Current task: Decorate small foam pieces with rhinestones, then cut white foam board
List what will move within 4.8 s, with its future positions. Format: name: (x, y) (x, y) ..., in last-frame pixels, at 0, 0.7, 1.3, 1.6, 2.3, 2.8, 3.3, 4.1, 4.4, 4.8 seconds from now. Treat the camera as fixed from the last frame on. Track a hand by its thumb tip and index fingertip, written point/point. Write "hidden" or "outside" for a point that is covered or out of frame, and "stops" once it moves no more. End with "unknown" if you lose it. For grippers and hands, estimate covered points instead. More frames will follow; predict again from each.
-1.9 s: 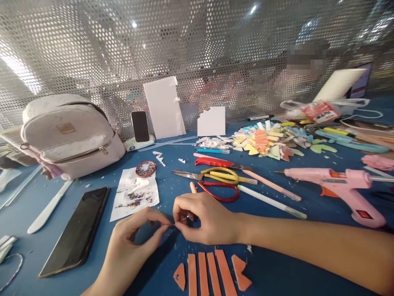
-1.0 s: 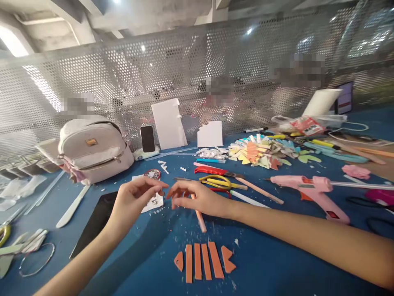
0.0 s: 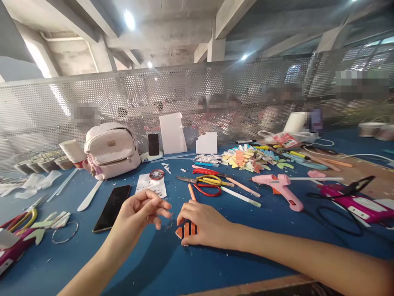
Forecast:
orange segmented foam fish: (189, 230) (189, 230) (189, 230) (190, 240) (191, 240) (192, 241) (199, 238) (196, 235) (196, 236) (198, 238)
thin beaded string: (168, 225) (170, 236) (167, 238) (165, 242) (169, 244) (179, 245) (189, 245) (188, 248) (189, 250) (190, 253)
left hand: (165, 197)/(160, 205) (168, 192)/(165, 200) (158, 215)/(158, 226) (158, 221)/(162, 227) (160, 225)/(163, 231) (169, 225)/(173, 234) (179, 223)/(182, 232) (177, 224)/(179, 236) (177, 226)/(180, 236) (179, 225)/(185, 235)
right hand: (182, 248)/(181, 227) (178, 221)/(178, 224) (178, 227)/(181, 229) (179, 220)/(183, 226) (176, 225)/(182, 230) (184, 228)/(190, 228) (193, 229)/(198, 228) (194, 231)/(197, 229) (193, 232)/(196, 232) (192, 234)/(196, 235)

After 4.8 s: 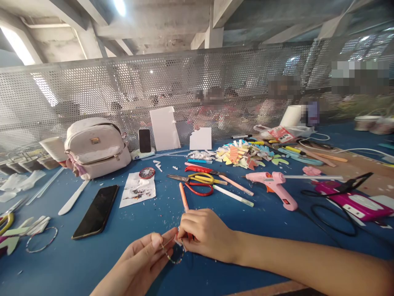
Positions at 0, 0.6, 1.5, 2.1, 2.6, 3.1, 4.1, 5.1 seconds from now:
orange segmented foam fish: (187, 241) (190, 235) (194, 234) (195, 231) (196, 232) (194, 232) (190, 229) (191, 232)
thin beaded string: (174, 261) (177, 259) (179, 268) (187, 268) (187, 223) (186, 218) (183, 216) hidden
left hand: (162, 232)/(169, 242) (163, 229)/(169, 236) (170, 231)/(172, 240) (180, 248)/(181, 258) (186, 224)/(188, 233) (185, 223)/(189, 230) (182, 215)/(183, 223) (178, 223)/(186, 228)
right hand: (179, 238)/(183, 239) (181, 236)/(181, 237) (181, 248)/(186, 243) (182, 241)/(187, 236) (183, 218)/(192, 217) (183, 230)/(191, 223) (184, 222)/(188, 210) (182, 225)/(183, 221)

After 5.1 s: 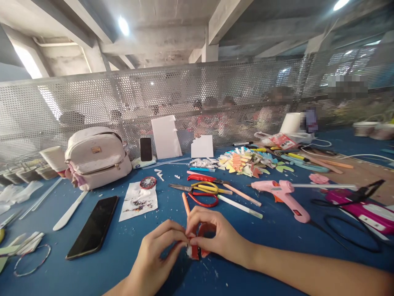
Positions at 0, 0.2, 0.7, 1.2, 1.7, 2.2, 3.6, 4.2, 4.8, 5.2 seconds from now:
orange segmented foam fish: (197, 250) (197, 249) (196, 249) (197, 249) (196, 249) (199, 255) (195, 240) (197, 215) (191, 205) (191, 209)
thin beaded string: hidden hidden (188, 233) (190, 230) (191, 235) (197, 230) (194, 225) (189, 190) (187, 184) (185, 182)
left hand: (183, 239)/(192, 245) (184, 236)/(190, 243) (186, 238)/(192, 247) (187, 237)/(194, 246) (188, 235)/(192, 246) (189, 236)/(194, 248) (177, 215)/(176, 225) (185, 190)/(185, 197) (185, 191)/(188, 198) (182, 186)/(182, 193)
right hand: (188, 242)/(188, 237) (188, 238)/(185, 235) (188, 235)/(187, 226) (189, 226)/(190, 220) (191, 220)/(193, 224) (194, 206)/(197, 212) (195, 201)/(198, 206) (185, 169)/(186, 171) (179, 162)/(181, 164) (179, 160)/(180, 161)

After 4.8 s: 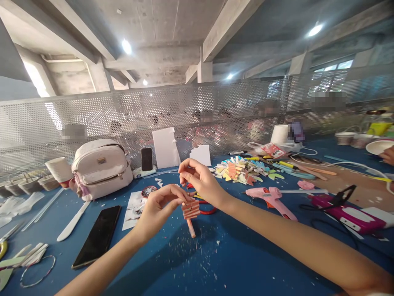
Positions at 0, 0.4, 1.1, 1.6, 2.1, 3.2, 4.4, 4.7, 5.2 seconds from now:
orange segmented foam fish: (191, 209) (191, 213) (174, 209) (175, 205) (193, 213) (180, 203) (183, 200) (182, 201) (180, 207)
thin beaded string: (187, 191) (185, 189) (178, 188) (178, 178) (183, 184) (181, 185) (179, 182) (180, 182) (180, 187)
left hand: (185, 196)/(187, 202) (182, 193)/(183, 199) (174, 178)/(172, 185) (174, 168)/(175, 174) (181, 170)/(179, 176) (183, 173)/(181, 180) (181, 171)/(178, 177) (182, 172)/(181, 178) (184, 178)/(185, 182)
right hand: (180, 171)/(181, 173) (179, 170)/(180, 171) (177, 174)/(181, 173) (184, 170)/(187, 171) (182, 179)/(184, 181) (186, 180)/(186, 182) (183, 177)/(188, 172) (183, 177)/(188, 169) (182, 179)/(186, 167)

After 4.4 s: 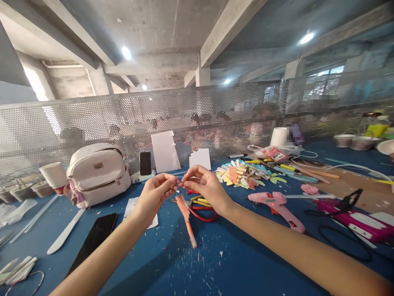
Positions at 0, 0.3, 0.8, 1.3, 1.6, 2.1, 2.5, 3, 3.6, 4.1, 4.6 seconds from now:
orange segmented foam fish: (183, 207) (182, 209) (180, 216) (179, 217) (184, 215) (186, 215) (188, 218) (188, 218) (189, 217) (189, 216) (189, 213)
left hand: (180, 177)/(177, 183) (182, 178)/(180, 184) (184, 184)/(185, 188) (183, 183)/(183, 185) (183, 182)/(183, 185) (183, 181)/(183, 186) (183, 182)/(183, 187) (182, 184)/(182, 186) (183, 181)/(182, 180) (185, 186)/(182, 188) (185, 189)/(182, 189)
right hand: (183, 183)/(188, 178) (182, 182)/(188, 174) (182, 185)/(186, 172) (184, 178)/(183, 172) (181, 184)/(182, 180) (180, 185)/(182, 188) (179, 187)/(180, 189) (180, 187)/(182, 189) (181, 185)/(182, 188) stops

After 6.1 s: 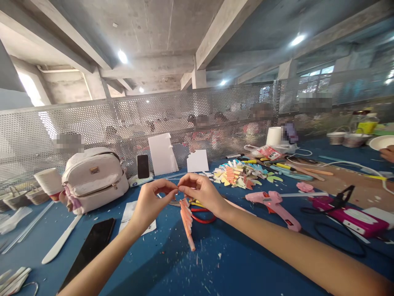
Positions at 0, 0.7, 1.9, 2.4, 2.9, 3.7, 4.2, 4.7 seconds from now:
orange segmented foam fish: (187, 216) (188, 218) (186, 221) (185, 215) (187, 220) (185, 217) (195, 223) (196, 221)
thin beaded string: (180, 193) (182, 195) (179, 194) (177, 194) (179, 194) (178, 195) (180, 197) (183, 203)
left hand: (178, 191)/(179, 193) (178, 193)/(180, 194) (177, 185)/(176, 194) (173, 185)/(175, 194) (169, 190)/(178, 195) (170, 192)/(178, 197) (179, 187)/(176, 196) (181, 192)/(177, 200)
right hand: (178, 187)/(179, 188) (178, 190)/(179, 190) (180, 182)/(180, 188) (177, 190)/(178, 194) (177, 188)/(181, 194) (175, 193)/(180, 195) (181, 189)/(183, 193) (184, 190)/(185, 195)

